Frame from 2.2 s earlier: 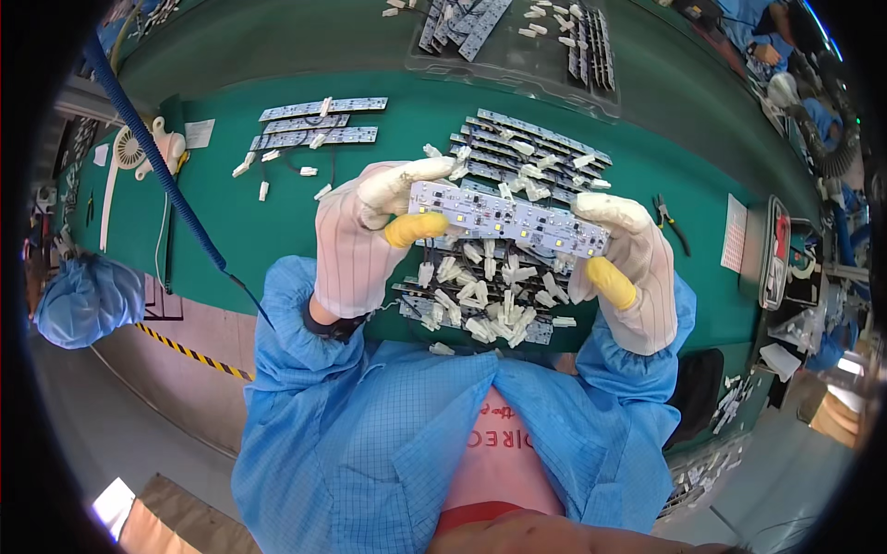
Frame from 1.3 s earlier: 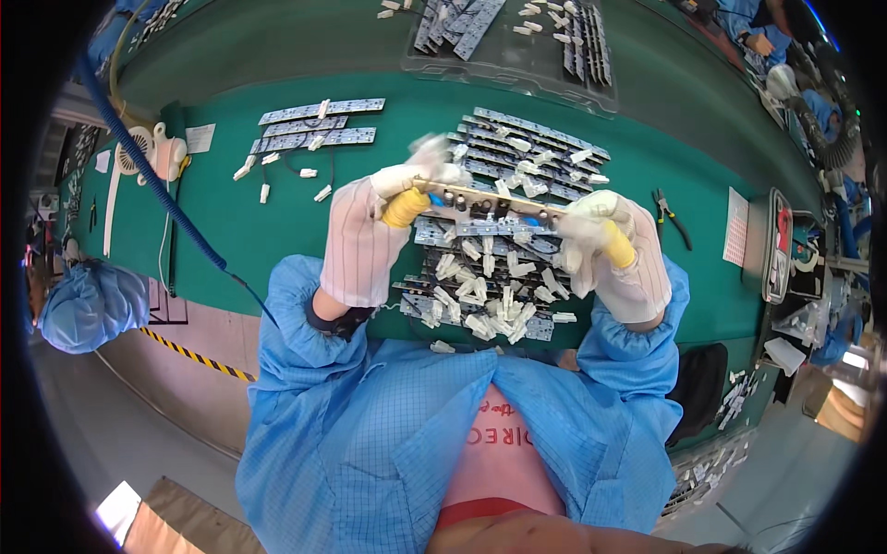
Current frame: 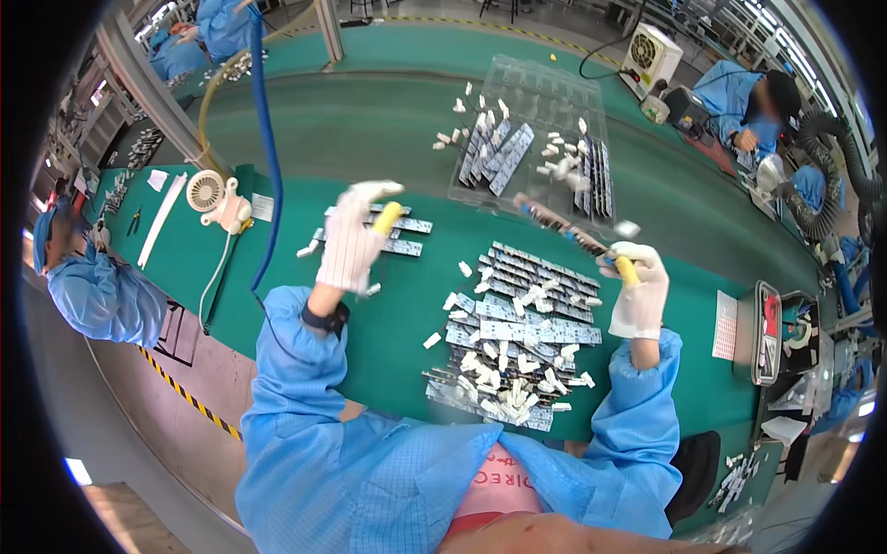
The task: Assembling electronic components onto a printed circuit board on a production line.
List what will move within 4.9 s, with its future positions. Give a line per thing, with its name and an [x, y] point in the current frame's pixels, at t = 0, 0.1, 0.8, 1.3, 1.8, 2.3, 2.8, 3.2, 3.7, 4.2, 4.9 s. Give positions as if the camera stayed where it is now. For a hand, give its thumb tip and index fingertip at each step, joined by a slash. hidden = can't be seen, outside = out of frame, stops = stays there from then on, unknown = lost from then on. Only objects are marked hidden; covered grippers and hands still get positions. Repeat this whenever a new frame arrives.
long LED circuit board with wired connectors: [568, 230] [549, 255] [539, 321] [537, 325] [514, 319] [509, 321] [511, 316] [510, 318] [516, 318] [510, 311] [504, 313]
left hand: [396, 214]/[395, 186] [407, 242]/[453, 228] [479, 339]/[477, 289] [473, 345]/[466, 297] [436, 304]/[438, 277] [432, 318]/[428, 275] [421, 289]/[413, 256] [419, 302]/[409, 257] [457, 335]/[451, 284] [439, 309]/[437, 265] [425, 270]/[423, 246]
right hand: [613, 258]/[616, 253] [616, 285]/[625, 276] [632, 312]/[617, 296] [637, 321]/[627, 299] [619, 337]/[609, 305] [606, 341]/[603, 310] [621, 351]/[590, 307] [606, 349]/[599, 308] [621, 316]/[602, 292] [609, 326]/[598, 300] [606, 353]/[587, 309]

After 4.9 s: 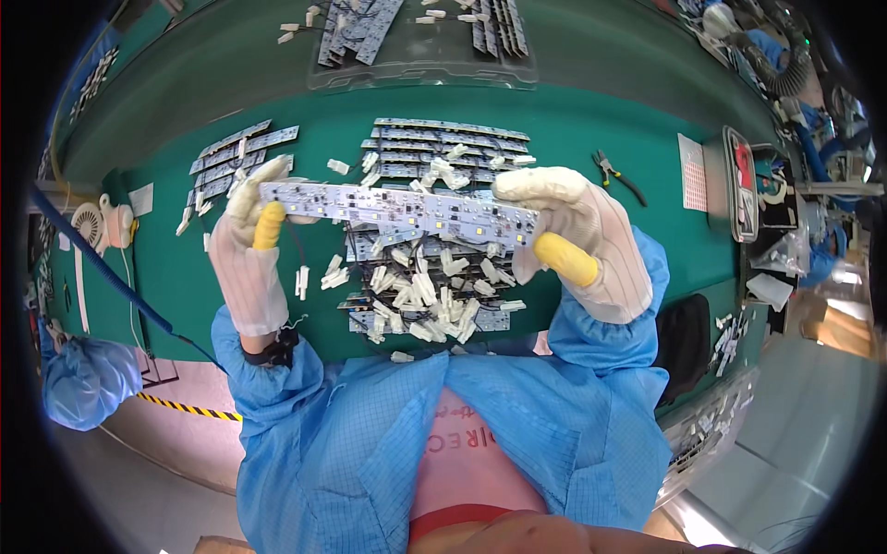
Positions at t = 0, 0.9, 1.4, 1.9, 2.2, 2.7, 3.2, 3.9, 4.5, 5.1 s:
long LED circuit board with wired connectors: [398, 211] [408, 201] [404, 184] [250, 125] [239, 129] stops
long LED circuit board with wired connectors: [452, 126] [452, 126] [452, 126] [453, 127] [432, 89] [425, 213] [420, 218] [400, 222] [400, 214] [374, 215]
left hand: [282, 193]/[279, 163] [272, 207]/[294, 180] [288, 183]/[301, 157] [197, 126]/[188, 111] [253, 179]/[343, 161] [338, 233]/[358, 190] [362, 265]/[339, 201] [294, 238]/[286, 190] [286, 237]/[271, 183] [297, 228]/[280, 174]
right hand: [550, 249]/[511, 178] [551, 175]/[523, 199] [516, 203]/[500, 145] [518, 136]/[513, 120] [555, 123]/[540, 112] [547, 192]/[536, 149] [585, 178]/[555, 151] [550, 228]/[528, 175] [553, 218]/[526, 173] [552, 210]/[527, 166]

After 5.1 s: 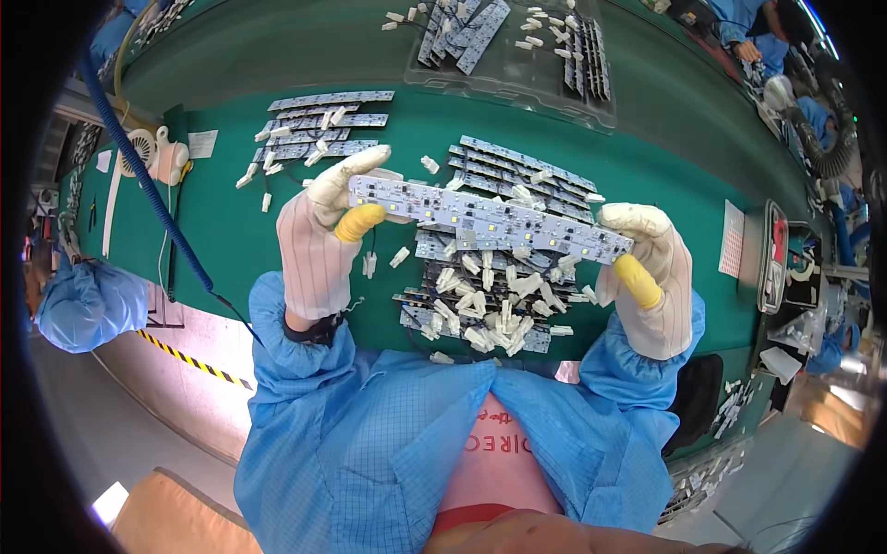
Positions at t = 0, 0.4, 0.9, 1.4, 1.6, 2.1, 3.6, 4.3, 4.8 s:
long LED circuit board with wired connectors: [489, 219] [497, 213] [490, 210] [489, 224] [491, 205] [495, 192] [332, 114] stops
long LED circuit board with wired connectors: [529, 161] [529, 161] [529, 161] [529, 161] [529, 161] [529, 161] [505, 217] [527, 227] [507, 225]
left hand: [397, 211]/[384, 154] [400, 202]/[395, 152] [407, 221]/[406, 173] [371, 181]/[389, 159] [355, 165]/[380, 152] [378, 152]/[396, 134] [415, 197]/[451, 189] [440, 251]/[431, 190] [406, 222]/[403, 176]
right hand: [633, 252]/[610, 208] [632, 248]/[611, 206] [617, 202]/[595, 182] [624, 264]/[590, 251] [633, 223]/[589, 238] [604, 238]/[594, 185] [583, 241]/[617, 183] [648, 239]/[640, 201] [645, 254]/[628, 212]

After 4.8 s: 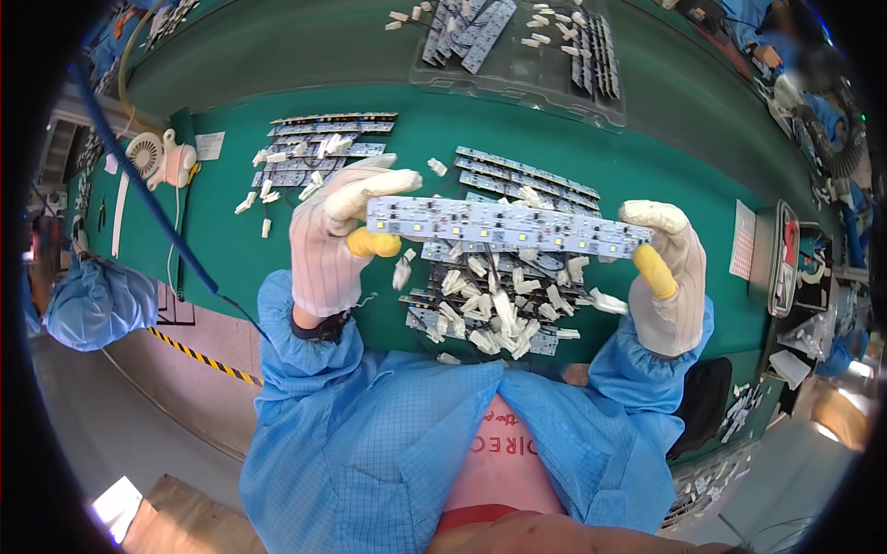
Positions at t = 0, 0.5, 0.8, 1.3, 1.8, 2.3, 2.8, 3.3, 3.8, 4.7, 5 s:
long LED circuit board with wired connectors: [509, 226] [497, 224] [497, 220] [503, 215] [503, 215] [507, 210] [493, 211] [498, 216] [517, 209] [495, 214] [494, 186]
left hand: [405, 225]/[402, 178] [381, 205]/[381, 157] [384, 186]/[390, 157] [411, 229]/[403, 170] [402, 196]/[396, 148] [410, 212]/[407, 158] [389, 180]/[385, 143] [399, 239]/[391, 167] [391, 216]/[407, 191] [370, 188]/[397, 190] [372, 166]/[394, 139]
right hand: [649, 256]/[632, 212] [639, 279]/[615, 215] [644, 283]/[613, 217] [641, 236]/[623, 197] [631, 278]/[616, 218] [640, 243]/[620, 200] [633, 276]/[604, 211] [635, 229]/[613, 196] [652, 234]/[614, 208] [646, 231]/[607, 222] [613, 220]/[599, 172]

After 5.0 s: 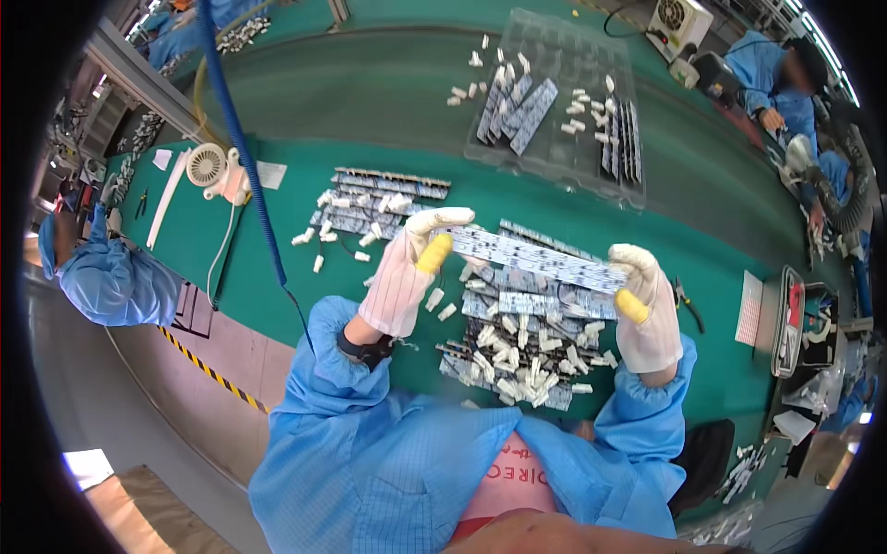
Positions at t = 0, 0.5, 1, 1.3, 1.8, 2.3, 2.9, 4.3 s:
long LED circuit board with wired connectors: [531, 256] [402, 172] stops
long LED circuit board with wired connectors: [554, 241] [562, 245] [543, 297] [561, 292] [553, 293] [528, 293] [525, 291] [524, 287]
left hand: [433, 226]/[454, 206] [367, 149]/[366, 130] [469, 288]/[486, 238] [488, 312]/[484, 265] [476, 308]/[472, 256] [448, 278]/[443, 235] [437, 266]/[443, 240] [439, 273]/[439, 230]
right hand: [627, 289]/[619, 249] [600, 276]/[605, 248] [636, 304]/[628, 280] [663, 288]/[651, 260] [670, 306]/[650, 271] [647, 305]/[636, 282] [648, 308]/[627, 287] [653, 303]/[630, 279]

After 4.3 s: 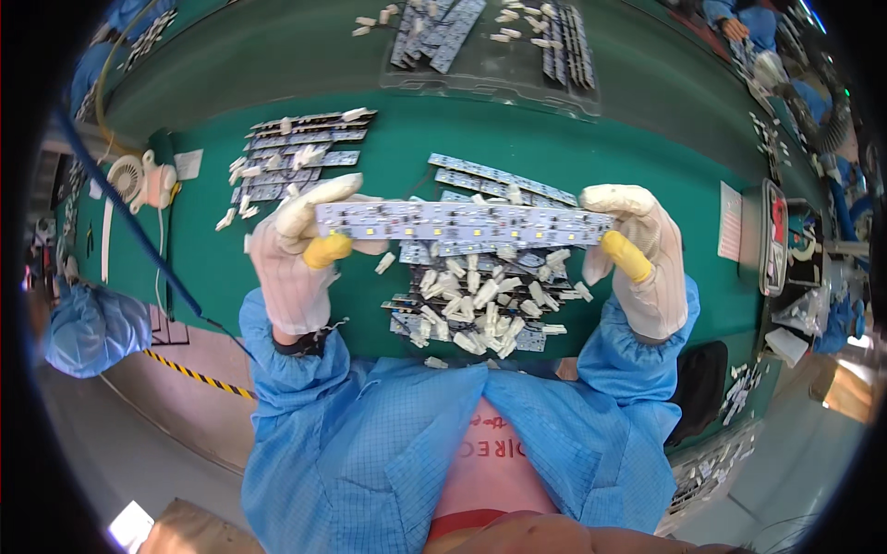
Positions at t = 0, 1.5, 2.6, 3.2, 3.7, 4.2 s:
long LED circuit board with wired connectors: [466, 223] [463, 216] [473, 224] [468, 191] [327, 107] hidden
bunch of LED circuit boards: [301, 154] [301, 154] [301, 154] [301, 154] [317, 147] [297, 145]
left hand: [355, 228]/[349, 177] [349, 207]/[353, 174] [320, 175]/[356, 182] [367, 205]/[386, 172] [273, 96]/[275, 82] [303, 185]/[276, 109]
right hand: [627, 230]/[593, 199] [634, 237]/[589, 197] [633, 229]/[573, 239] [594, 199]/[580, 183] [595, 192]/[574, 167] [600, 195]/[580, 178]

